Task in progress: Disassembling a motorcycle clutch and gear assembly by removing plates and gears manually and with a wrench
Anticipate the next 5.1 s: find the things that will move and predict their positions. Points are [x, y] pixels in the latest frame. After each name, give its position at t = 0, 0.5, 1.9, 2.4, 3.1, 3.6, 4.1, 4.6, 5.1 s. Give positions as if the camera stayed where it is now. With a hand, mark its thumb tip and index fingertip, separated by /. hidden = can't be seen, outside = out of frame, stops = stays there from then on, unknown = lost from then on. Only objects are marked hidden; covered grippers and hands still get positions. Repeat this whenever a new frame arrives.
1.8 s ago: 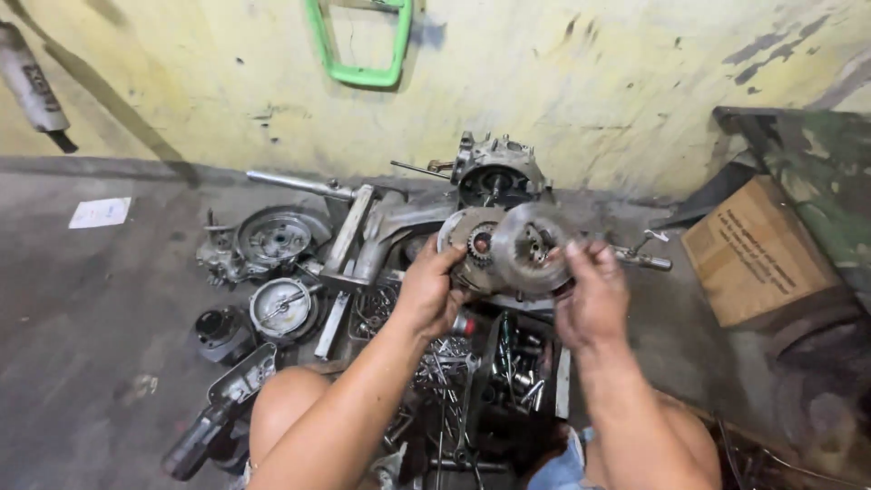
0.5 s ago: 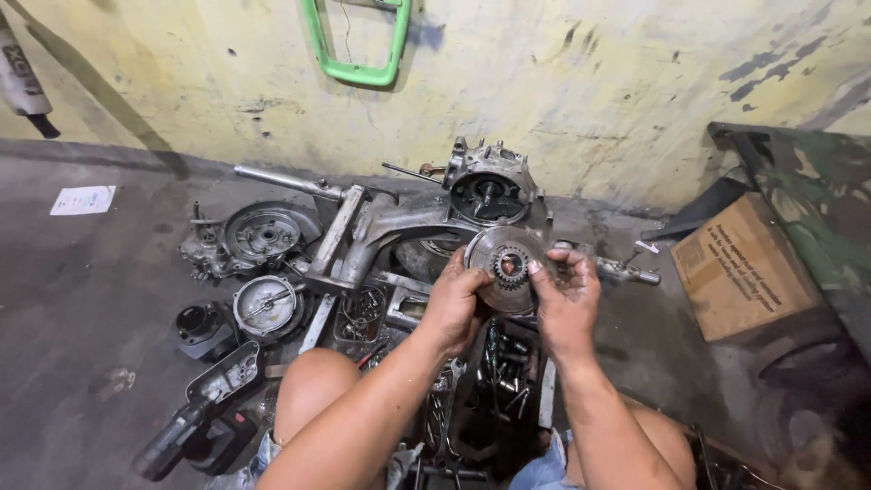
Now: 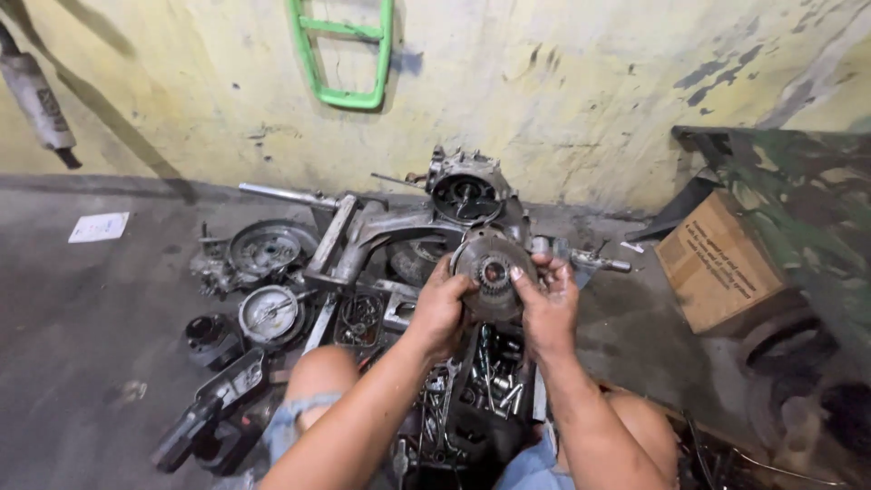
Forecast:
clutch plate stack with center gear: [491, 276] [485, 285] [465, 296] [463, 301] [448, 310] [446, 309] [448, 313] [448, 298] [457, 277]
steel clutch disc: [493, 278] [487, 286] [465, 298] [463, 303] [448, 312] [446, 310] [448, 314] [448, 300] [457, 278]
left hand: [476, 284]/[474, 259] [470, 292]/[466, 265] [447, 304]/[440, 277] [442, 308]/[439, 282] [427, 314]/[424, 292] [428, 317]/[423, 295] [431, 317]/[423, 294] [431, 306]/[426, 285] [432, 261]/[437, 259]
right hand: [513, 271]/[534, 259] [501, 277]/[522, 264] [479, 285]/[493, 271] [479, 295]/[497, 283] [460, 302]/[478, 290] [459, 305]/[474, 293] [465, 302]/[480, 291] [465, 289]/[478, 278] [474, 269]/[486, 257]

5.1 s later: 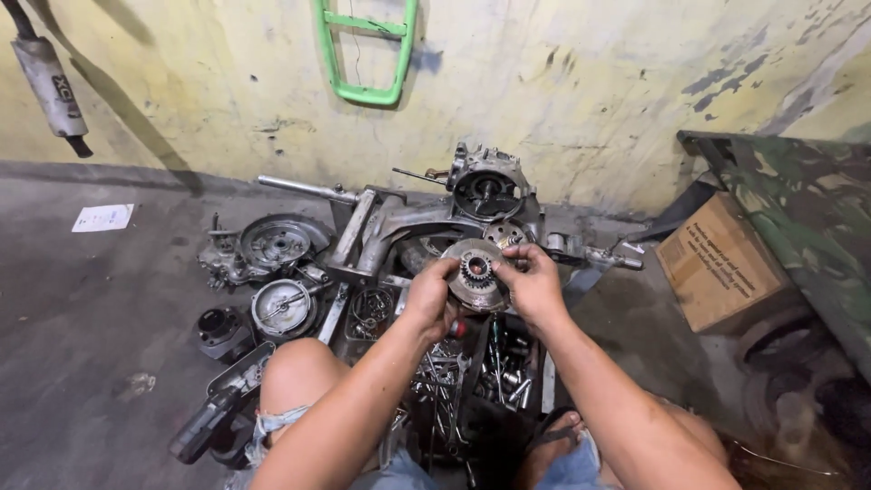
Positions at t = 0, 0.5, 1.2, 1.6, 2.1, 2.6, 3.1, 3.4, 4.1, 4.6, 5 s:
clutch plate stack with center gear: [475, 272] [469, 248] [477, 248] [484, 252] [494, 250] [498, 255] [491, 258] stops
steel clutch disc: [475, 274] [470, 248] [479, 248] [487, 252] [497, 250] hidden hidden hidden hidden hidden hidden
left hand: [451, 257]/[455, 255] [428, 235]/[452, 233] [438, 232]/[472, 236] [461, 240]/[475, 230] [476, 256]/[481, 233] [491, 272]/[482, 232] [486, 279]/[487, 237] [486, 277]/[491, 240] [484, 272]/[489, 234] [494, 291]/[487, 233] [493, 290]/[485, 234]
right hand: [492, 265]/[503, 254] [486, 252]/[492, 229] [481, 276]/[496, 225] [471, 303]/[489, 226] [476, 295]/[502, 208] [481, 293]/[507, 206] [468, 302]/[498, 213] [469, 312]/[498, 219] [491, 301]/[494, 221] [490, 307]/[498, 225] [489, 311]/[493, 226]

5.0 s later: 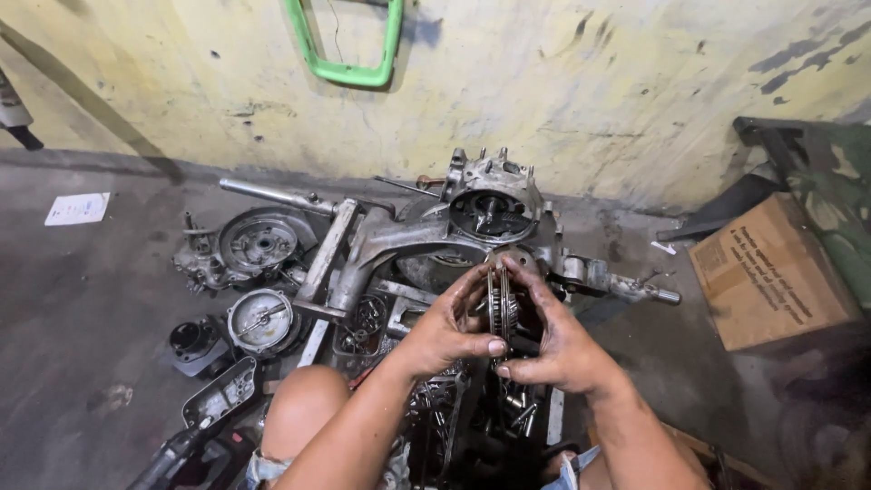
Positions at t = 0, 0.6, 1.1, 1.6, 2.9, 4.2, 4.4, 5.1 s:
clutch plate stack with center gear: [498, 308] [497, 303] [501, 297] [509, 293] [493, 301] [440, 297] [437, 298] [448, 304]
left hand: [500, 354]/[492, 266] [511, 342]/[477, 256] [523, 342]/[474, 248] [491, 308]/[469, 250] [512, 324]/[482, 271] [395, 284]/[457, 270] [387, 280]/[457, 271] [409, 284]/[465, 272]
right hand: [494, 380]/[502, 266] [509, 358]/[510, 267] [521, 306]/[522, 267] [537, 306]/[538, 267] [500, 337]/[504, 290] [444, 357]/[438, 318] [442, 355]/[434, 321] [448, 359]/[444, 329]

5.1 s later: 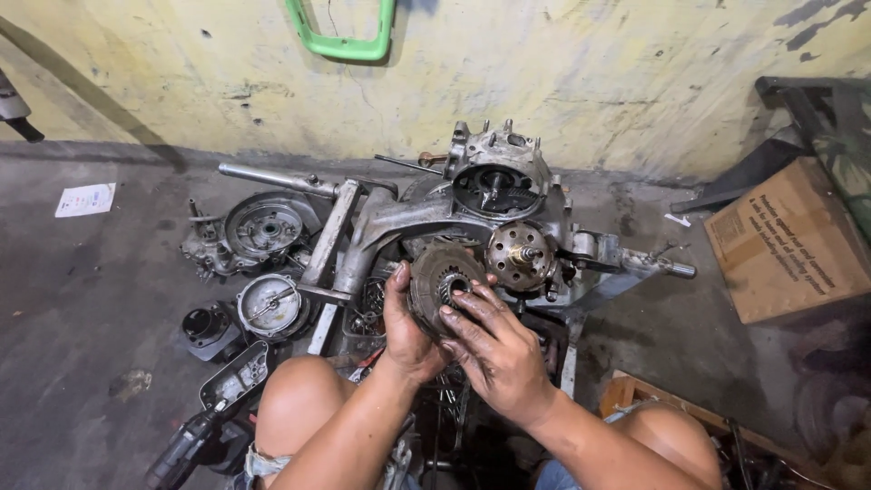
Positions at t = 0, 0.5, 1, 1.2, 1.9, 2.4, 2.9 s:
clutch plate stack with center gear: [446, 287] [450, 288] [453, 291] [452, 292] [457, 289] [461, 292] [466, 301]
steel clutch disc: [448, 287] [452, 288] [454, 291] [453, 292] [459, 289] [465, 296] [471, 301]
left hand: [405, 267]/[464, 252] [407, 268]/[460, 254] [406, 271]/[457, 259] [401, 270]/[463, 258] [414, 268]/[460, 260] [460, 268]/[452, 240] [444, 275]/[478, 270]
right hand: [448, 343]/[443, 312] [448, 343]/[449, 302] [444, 344]/[442, 305] [445, 344]/[444, 306] [451, 342]/[453, 300] [449, 328]/[464, 265] [447, 354]/[463, 249]

